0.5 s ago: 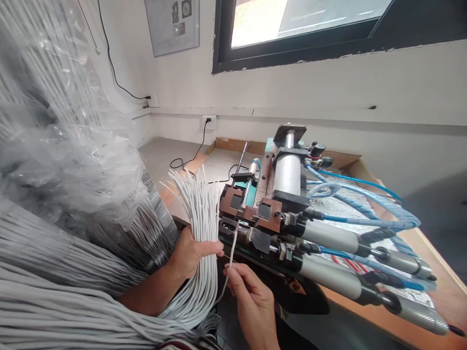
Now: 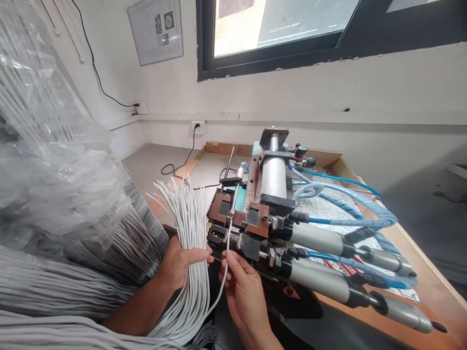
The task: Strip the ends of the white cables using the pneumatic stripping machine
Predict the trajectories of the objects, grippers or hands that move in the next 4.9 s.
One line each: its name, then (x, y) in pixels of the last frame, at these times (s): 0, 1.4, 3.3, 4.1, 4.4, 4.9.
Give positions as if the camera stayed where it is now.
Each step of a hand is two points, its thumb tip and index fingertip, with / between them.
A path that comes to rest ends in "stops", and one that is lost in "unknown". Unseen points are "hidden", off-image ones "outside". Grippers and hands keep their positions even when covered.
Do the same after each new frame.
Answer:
bundle of white cables: (194, 248) (189, 257) (182, 285) (184, 258) (189, 253) (193, 258)
single white cable: hidden hidden (202, 274) (225, 262) (226, 254) (222, 265)
left hand: (211, 253)/(209, 249) (205, 263)/(203, 254) (201, 299)/(195, 286) (203, 265)/(199, 255) (206, 258)/(203, 247) (208, 266)/(205, 252)
right hand: (227, 253)/(224, 254) (226, 258)/(219, 258) (265, 299)/(258, 301) (224, 266)/(218, 263) (226, 256)/(222, 255) (225, 253)/(218, 253)

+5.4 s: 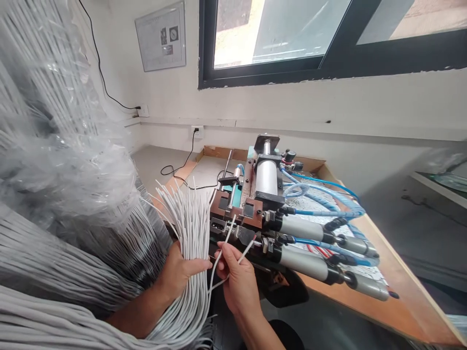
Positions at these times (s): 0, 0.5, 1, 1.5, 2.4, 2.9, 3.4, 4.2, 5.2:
bundle of white cables: (196, 247) (195, 249) (198, 257) (198, 257) (196, 258) (195, 257) (195, 251) (197, 240) (199, 248)
single white cable: (239, 261) (243, 251) (242, 257) (243, 260) hidden hidden hidden hidden hidden
single white cable: (220, 253) (225, 249) (235, 257) (240, 256) hidden hidden hidden hidden hidden
small bunch of white cables: hidden hidden hidden hidden (244, 261) (239, 250) (244, 256) (249, 260) (244, 251)
right hand: (225, 244)/(218, 244) (226, 235)/(223, 239) (217, 251)/(214, 252) (218, 251)/(217, 254) (221, 248)/(218, 251) (221, 246)/(216, 248) (225, 244)/(223, 248) (224, 249)/(222, 251) (223, 243)/(220, 244)

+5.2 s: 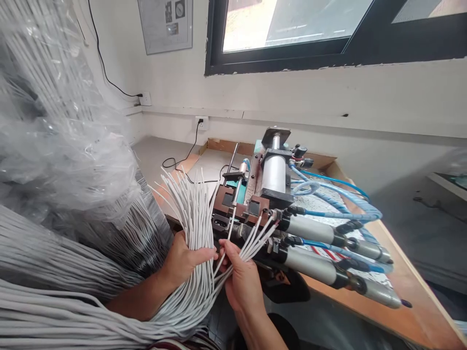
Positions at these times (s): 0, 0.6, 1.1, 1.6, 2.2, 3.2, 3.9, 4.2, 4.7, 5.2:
bundle of white cables: (201, 245) (202, 249) (199, 246) (199, 244) (198, 243) (195, 244) (192, 257) (184, 275) (175, 251) (193, 243)
small bunch of white cables: (248, 251) (247, 252) (250, 250) (253, 257) (250, 246) (255, 253) (235, 282) (230, 306) (282, 323) (256, 263)
single white cable: hidden hidden hidden hidden hidden hidden (209, 270) (200, 301) (242, 289) (231, 250)
left hand: (217, 251)/(213, 243) (216, 258)/(215, 254) (213, 253)/(212, 241) (214, 252)/(211, 245) (212, 252)/(210, 241) (210, 247)/(208, 245) (211, 262)/(207, 249) (200, 282)/(204, 276) (189, 240)/(188, 235) (206, 243)/(203, 237)
right hand: (227, 241)/(222, 241) (222, 245)/(218, 248) (225, 239)/(221, 241) (227, 243)/(227, 245) (227, 235)/(225, 238) (228, 237)/(228, 240) (209, 287)/(208, 306) (203, 307)/(205, 332) (244, 311)/(236, 314) (233, 254)/(225, 260)

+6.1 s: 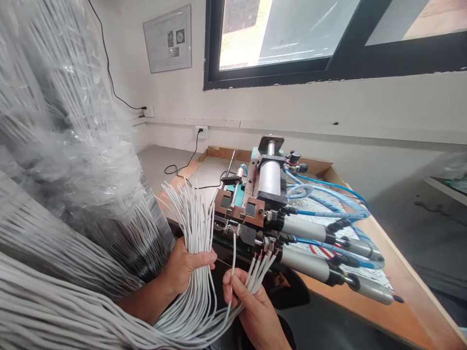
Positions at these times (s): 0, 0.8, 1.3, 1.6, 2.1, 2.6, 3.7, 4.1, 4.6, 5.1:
bundle of white cables: (199, 253) (196, 261) (192, 255) (186, 248) (186, 237) (194, 237) (203, 265) (203, 275) (202, 273) (193, 268)
small bunch of white cables: (254, 280) (232, 287) (238, 295) (243, 301) (249, 264) (248, 257) (256, 278) (247, 283) (241, 285) (239, 296)
single white cable: hidden (212, 256) (214, 270) (214, 279) (228, 249) (229, 245) hidden hidden hidden hidden
left hand: (215, 256)/(212, 254) (208, 268)/(210, 258) (205, 257)/(204, 249) (199, 242)/(199, 237) (199, 234)/(200, 233) (205, 238)/(204, 234) (223, 279)/(217, 268) (223, 294)/(216, 287) (222, 290)/(218, 280) (214, 280)/(209, 271)
right hand: (232, 275)/(223, 284) (213, 292)/(212, 310) unknown

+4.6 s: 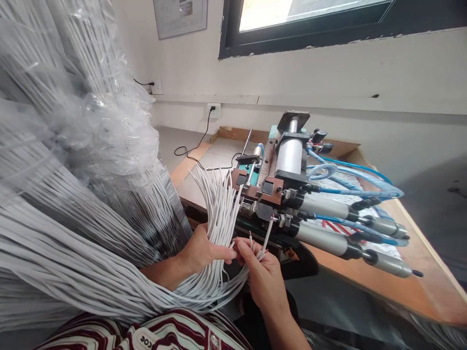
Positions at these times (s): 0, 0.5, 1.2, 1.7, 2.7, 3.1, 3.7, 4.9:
bundle of white cables: (220, 241) (211, 237) (207, 213) (211, 214) (212, 214) (214, 215) (215, 213) (210, 216)
small bunch of white cables: (258, 253) (255, 262) (255, 231) (250, 232) hidden hidden hidden hidden
single white cable: (232, 245) (225, 242) (239, 219) (237, 222) hidden hidden hidden hidden
single white cable: hidden hidden hidden hidden (242, 216) (241, 218) (258, 218) hidden
left hand: (241, 255)/(236, 247) (232, 247)/(227, 239) (222, 214)/(221, 212) (226, 216)/(223, 212) (227, 219)/(224, 213) (228, 221)/(226, 208) (230, 216)/(226, 208) (223, 218)/(221, 215)
right hand: (241, 243)/(235, 247) (239, 253)/(235, 251) (241, 221)/(236, 221) (236, 228)/(231, 232) (243, 210)/(238, 214) (241, 208)/(233, 212) (244, 209)/(238, 212) (241, 212)/(242, 212)

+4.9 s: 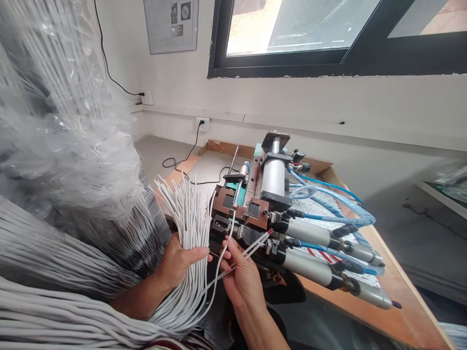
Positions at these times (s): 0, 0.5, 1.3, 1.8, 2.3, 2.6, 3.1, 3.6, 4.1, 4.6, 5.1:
bundle of white cables: (195, 245) (195, 250) (195, 248) (200, 254) (194, 249) (195, 248) (195, 251) (195, 252) (198, 245) (193, 235) (196, 231)
small bunch of white cables: (250, 251) (243, 249) (251, 249) (242, 253) (246, 263) (249, 262) (240, 261) hidden hidden hidden hidden
single white cable: hidden hidden hidden hidden hidden hidden hidden (219, 247) (213, 254) (230, 251) (231, 242)
left hand: (209, 249)/(207, 244) (213, 257)/(214, 245) (210, 253)/(207, 243) (214, 262)/(214, 251) (209, 254)/(206, 249) (210, 253)/(206, 247) (211, 260)/(208, 252) (214, 261)/(213, 249) (211, 250)/(207, 243) (210, 234)/(206, 227) (213, 231)/(210, 223)
right hand: (228, 240)/(228, 239) (223, 239)/(219, 245) (227, 235)/(224, 237) (220, 248)/(218, 252) (226, 256)/(222, 255) (231, 253)/(225, 255) (216, 261)/(216, 268) (219, 249)/(211, 250) (214, 256)/(210, 256) (226, 253)/(222, 252) (231, 242)/(229, 240)

